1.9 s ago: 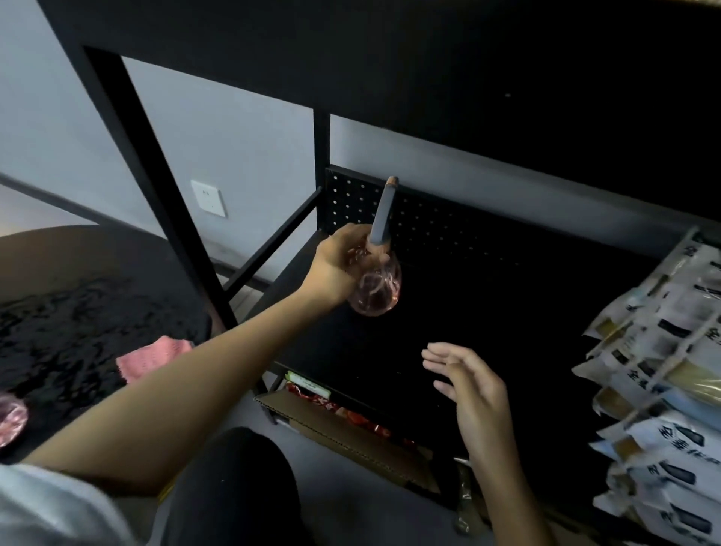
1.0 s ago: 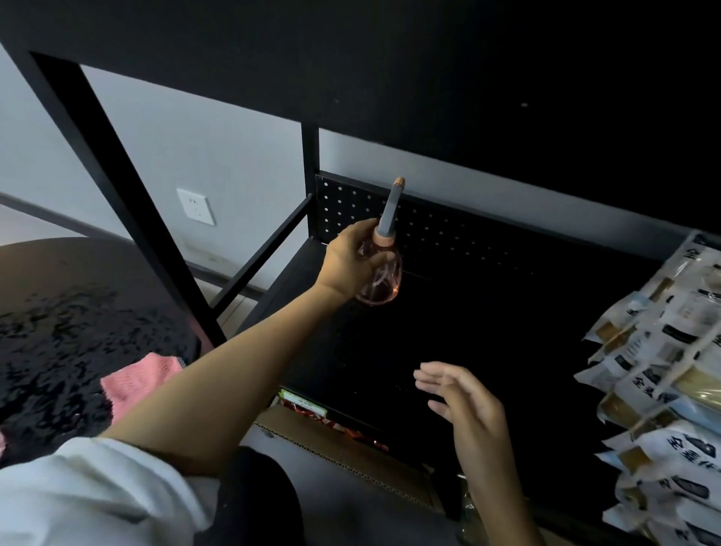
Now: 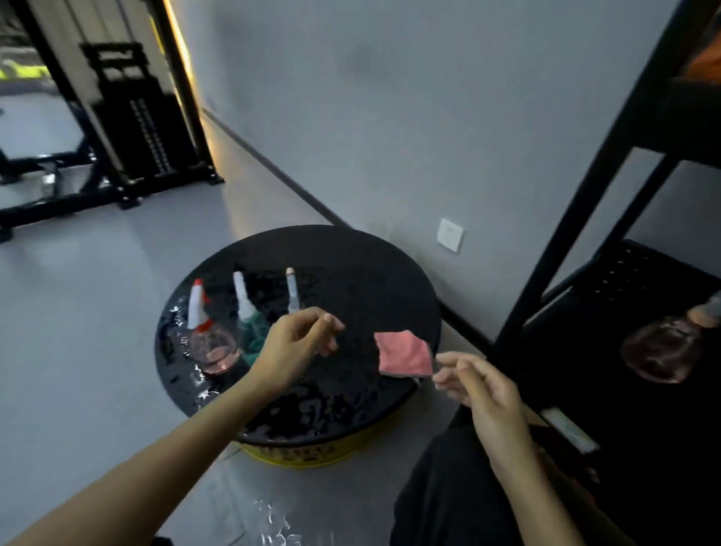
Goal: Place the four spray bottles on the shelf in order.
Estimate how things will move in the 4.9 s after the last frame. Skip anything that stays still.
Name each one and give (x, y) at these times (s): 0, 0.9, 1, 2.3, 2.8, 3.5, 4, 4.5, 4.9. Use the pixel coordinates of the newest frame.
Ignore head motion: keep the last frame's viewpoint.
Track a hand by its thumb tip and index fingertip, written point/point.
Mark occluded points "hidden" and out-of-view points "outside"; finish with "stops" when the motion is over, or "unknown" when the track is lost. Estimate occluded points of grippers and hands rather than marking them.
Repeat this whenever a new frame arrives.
pink spray bottle with grey nozzle: (294, 306) (302, 327) (304, 328) (401, 318) (612, 392) outside outside stops
left hand: (327, 314)/(340, 333) (301, 325)/(286, 299) (305, 321)/(292, 295) (428, 297)/(423, 278) (698, 386)/(701, 357) outside outside outside (475, 327)/(486, 338)
right hand: (458, 362)/(436, 365) (341, 356)/(324, 358) (344, 356)/(327, 357) (509, 357)/(486, 357) outside outside outside outside (606, 413)/(576, 416)

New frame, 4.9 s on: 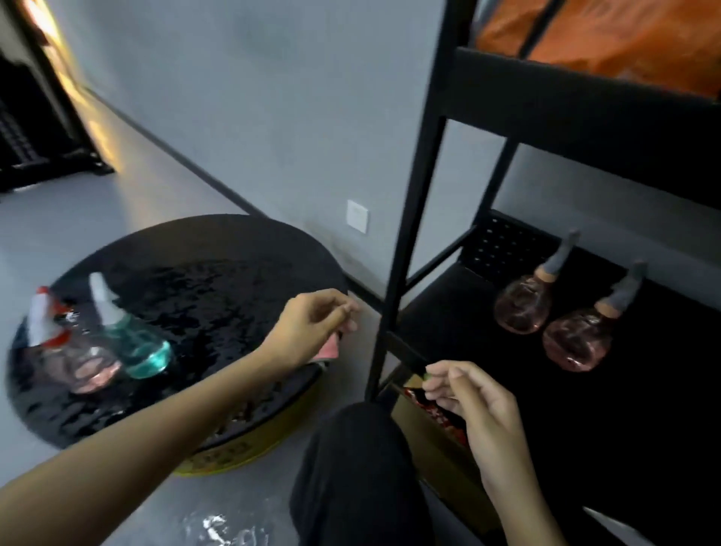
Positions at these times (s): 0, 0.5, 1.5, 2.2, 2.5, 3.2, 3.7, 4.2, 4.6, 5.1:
green spray bottle with white nozzle: (132, 339) (132, 339) (137, 342) (208, 314) (332, 326) (506, 340) (498, 336) (495, 330) stops
left hand: (346, 305)/(357, 314) (73, 340)/(83, 339) (136, 325)/(110, 295) (213, 291)/(199, 246) (342, 303)/(348, 272) (534, 322)/(536, 295) (529, 316)/(521, 274) (493, 315)/(489, 282) (326, 296)/(337, 294) (99, 318)/(110, 305)
right hand: (452, 370)/(426, 377) (228, 344)/(202, 355) (193, 367)/(168, 379) (317, 363)/(294, 369) (436, 366)/(412, 370) (612, 442)/(586, 439) (588, 430)/(561, 431) (547, 402)/(523, 401) (411, 338)/(388, 345) (218, 341)/(195, 352)

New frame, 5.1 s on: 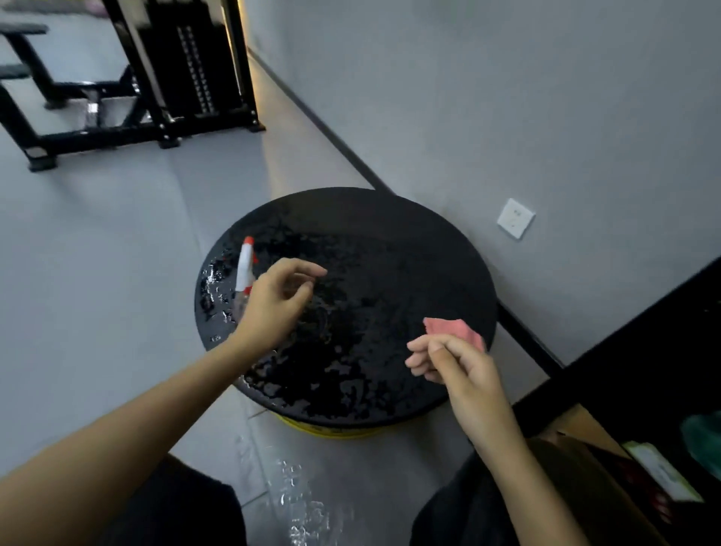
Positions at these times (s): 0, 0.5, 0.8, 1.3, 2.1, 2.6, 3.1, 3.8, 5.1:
green spray bottle with white nozzle: (704, 439) (704, 439) (704, 439) (704, 439) (704, 439) (704, 439) (704, 439) (704, 439) outside
clear spray bottle with red and white nozzle: (243, 293) (243, 293) (255, 302) (282, 289) (693, 399) outside outside outside outside
left hand: (307, 283)/(324, 275) (261, 300)/(229, 242) (259, 297)/(257, 282) (292, 277)/(289, 264) outside outside outside outside outside
right hand: (429, 344)/(409, 351) (356, 345)/(335, 352) (352, 347)/(332, 355) (393, 352)/(371, 359) outside outside outside outside outside

